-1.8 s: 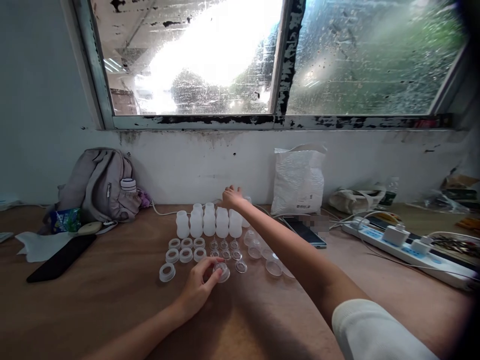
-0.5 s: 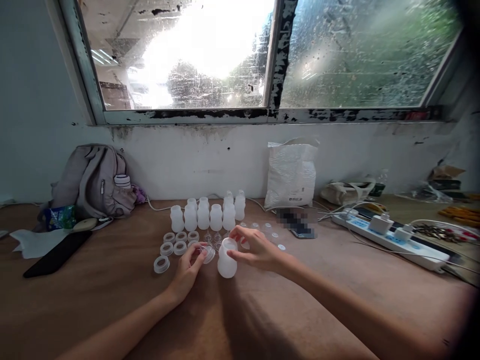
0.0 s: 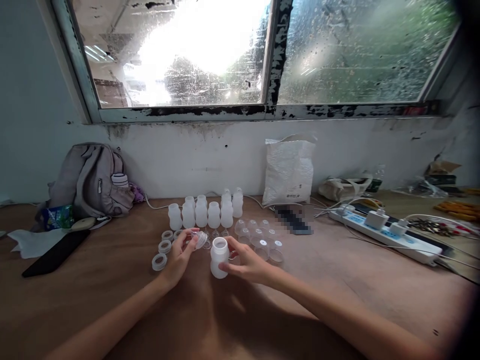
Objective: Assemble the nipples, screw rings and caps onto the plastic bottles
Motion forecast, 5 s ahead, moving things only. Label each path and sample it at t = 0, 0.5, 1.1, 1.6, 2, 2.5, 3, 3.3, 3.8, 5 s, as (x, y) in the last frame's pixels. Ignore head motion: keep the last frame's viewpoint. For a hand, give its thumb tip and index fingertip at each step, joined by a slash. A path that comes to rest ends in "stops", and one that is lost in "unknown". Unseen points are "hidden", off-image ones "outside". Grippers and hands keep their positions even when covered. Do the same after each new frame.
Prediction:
frosted plastic baby bottle: (219, 258) (216, 260) (216, 262) (211, 274) (207, 271) (213, 270) (213, 274) stops
screw ring with clear nipple: (199, 239) (216, 242) (216, 243) (222, 245) (224, 245) (231, 249) (233, 254) (235, 257) stops
left hand: (197, 236)/(200, 232) (218, 244)/(221, 236) (224, 271)/(222, 244) (215, 269)/(225, 265) (208, 258)/(224, 268) (219, 260)/(228, 255) (220, 263)/(228, 259) (220, 268)/(224, 263) (221, 267)/(227, 263) (222, 264)/(229, 263)
right hand: (222, 265)/(218, 247) (217, 276)/(216, 254) (226, 252)/(218, 229) (229, 246)/(220, 231) (232, 253)/(225, 239) (242, 261)/(230, 240) (242, 265)/(231, 249) (236, 255)/(244, 263) (233, 248)/(248, 268) (234, 247)/(239, 258)

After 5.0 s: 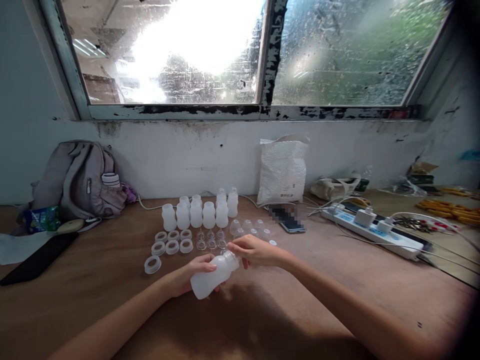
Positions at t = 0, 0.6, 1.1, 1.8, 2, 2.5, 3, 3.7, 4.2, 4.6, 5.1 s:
frosted plastic baby bottle: (209, 278) (209, 278) (210, 281) (213, 277) (222, 293) (224, 291) (224, 300) (220, 274) (204, 257) (206, 255) (216, 261)
screw ring with clear nipple: (230, 260) (230, 261) (230, 262) (226, 250) (234, 257) (229, 252) (230, 255) (226, 254) (201, 233) (203, 231) (228, 240)
clear dome cap: hidden hidden hidden hidden hidden hidden hidden hidden (239, 240) (238, 239) (241, 221)
left hand: (217, 266)/(224, 265) (217, 265)/(224, 265) (218, 273)/(220, 267) (218, 271)/(229, 270) (228, 297)/(239, 291) (231, 293)/(239, 288) (232, 307)/(241, 295) (234, 289)/(231, 273) (213, 255)/(210, 247) (210, 254)/(209, 242) (220, 265)/(223, 254)
right hand: (229, 248)/(234, 260) (228, 253)/(229, 256) (228, 263)/(231, 262) (230, 253)/(222, 241) (243, 265)/(214, 256) (224, 259)/(211, 254) (224, 264)/(211, 257) (211, 265)/(213, 258) (240, 234)/(237, 229) (241, 237)/(233, 229) (245, 208)/(247, 218)

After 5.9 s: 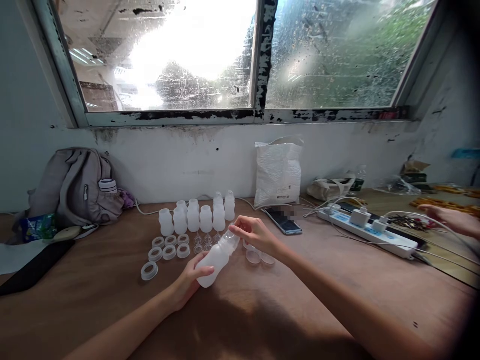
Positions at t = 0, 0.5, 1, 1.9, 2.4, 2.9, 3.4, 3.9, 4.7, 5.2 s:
frosted plastic baby bottle: (213, 266) (209, 265) (202, 260) (201, 290) (201, 289) (201, 292) (207, 274) (203, 261) (204, 183) (205, 205)
screw ring with clear nipple: (227, 245) (224, 247) (222, 261) (227, 292) (226, 288) (226, 292) (216, 260) (209, 239) (207, 171) hidden
clear dome cap: (232, 239) (229, 241) (232, 260) (238, 293) (235, 291) (226, 267) (218, 248) (212, 231) (208, 166) hidden
left hand: (214, 269)/(219, 255) (209, 260)/(212, 251) (199, 252)/(199, 250) (195, 275)/(193, 273) (195, 274)/(192, 272) (194, 281)/(193, 276) (199, 261)/(206, 263) (198, 261)/(207, 264) (189, 255)/(193, 253) (192, 262)/(197, 264)
right hand: (231, 227)/(237, 235) (230, 232)/(233, 236) (228, 233)/(218, 253) (221, 259)/(225, 281) (219, 265)/(230, 281) (233, 288)/(233, 297) (226, 287)/(225, 298) (221, 223)/(217, 224) (206, 170)/(207, 165) (203, 196)/(204, 192)

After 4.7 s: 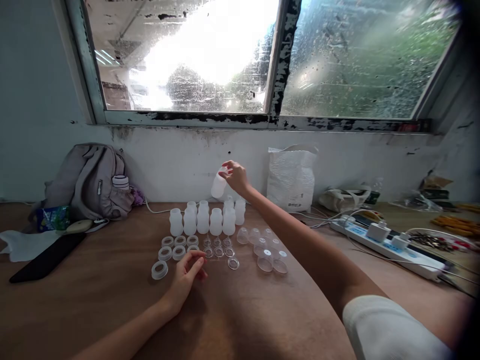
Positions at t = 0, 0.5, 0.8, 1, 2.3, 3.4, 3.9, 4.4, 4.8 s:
frosted plastic baby bottle: (219, 185) (216, 207) stops
screw ring with clear nipple: (223, 173) hidden hidden hidden (219, 201) stops
clear dome cap: (224, 168) hidden hidden hidden (219, 197) stops
translucent screw ring: (193, 250) (193, 250) (193, 250) (196, 252) (218, 267) (222, 276) (217, 271) stops
clear silicone nipple: (233, 263) (233, 263) (233, 263) (233, 263) hidden (224, 273) (218, 271) (218, 276) (218, 275)
left hand: (203, 257)/(206, 256) (205, 265)/(210, 268) (200, 267)/(208, 269) (195, 260)/(203, 254) (218, 274)/(221, 259) (223, 289)/(226, 266) (217, 269)/(217, 267) (215, 273)/(214, 275) (214, 273)/(214, 275)
right hand: (221, 173)/(222, 167) (215, 198)/(216, 194) (214, 199)/(216, 194) (219, 198)/(219, 194) (228, 283)/(222, 263) (225, 266)/(227, 271) (221, 274)/(219, 264) (223, 272)/(221, 274) (223, 272)/(223, 274)

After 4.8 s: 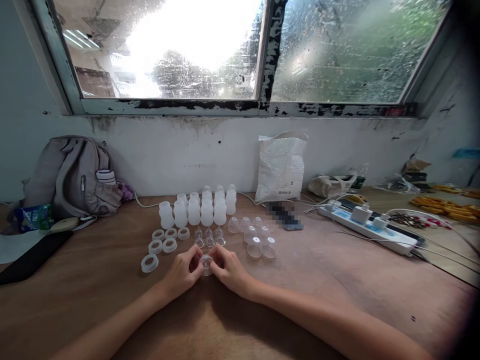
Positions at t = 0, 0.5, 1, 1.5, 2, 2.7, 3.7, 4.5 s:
left hand: (203, 262)/(202, 264) (203, 268)/(205, 262) (204, 265)/(206, 259) (204, 267)/(204, 266) (204, 269)/(206, 262) (200, 260)/(197, 259) (208, 260)/(207, 257) (208, 260)/(205, 250)
right hand: (211, 261)/(211, 263) (213, 269)/(210, 261) (213, 263)/(210, 259) (212, 266)/(212, 265) (214, 271)/(211, 264) (216, 281)/(204, 265) (214, 252)/(215, 256) (213, 249)/(215, 255)

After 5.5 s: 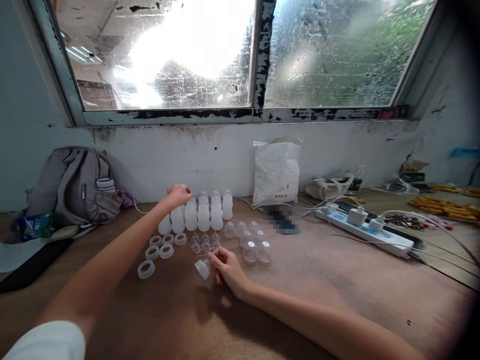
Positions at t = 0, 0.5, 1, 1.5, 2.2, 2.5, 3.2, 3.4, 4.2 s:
translucent screw ring: (202, 269) (202, 268) (213, 256) (222, 241) (222, 243) (219, 245) (220, 250) (221, 251) (224, 254)
clear silicone nipple: (206, 265) (206, 264) (216, 250) (224, 235) (222, 239) (220, 242) (222, 240) (223, 242) (227, 245)
frosted plastic baby bottle: (191, 204) (191, 203) (199, 222) (221, 259) (222, 260) (220, 263) (212, 280) (211, 281) (214, 283)
left hand: (193, 194)/(191, 197) (196, 195)/(193, 194) (200, 209)/(197, 205) (226, 251)/(222, 243) (232, 271)/(229, 243) (227, 274)/(227, 248) (214, 277)/(226, 273) (214, 282)/(227, 275) (218, 280)/(230, 276)
right hand: (208, 252)/(212, 260) (208, 253)/(213, 262) (218, 239)/(221, 248) (226, 225)/(228, 231) (218, 247)/(219, 237) (214, 251)/(215, 239) (227, 250)/(212, 241) (231, 255)/(214, 244) (230, 253)/(220, 241)

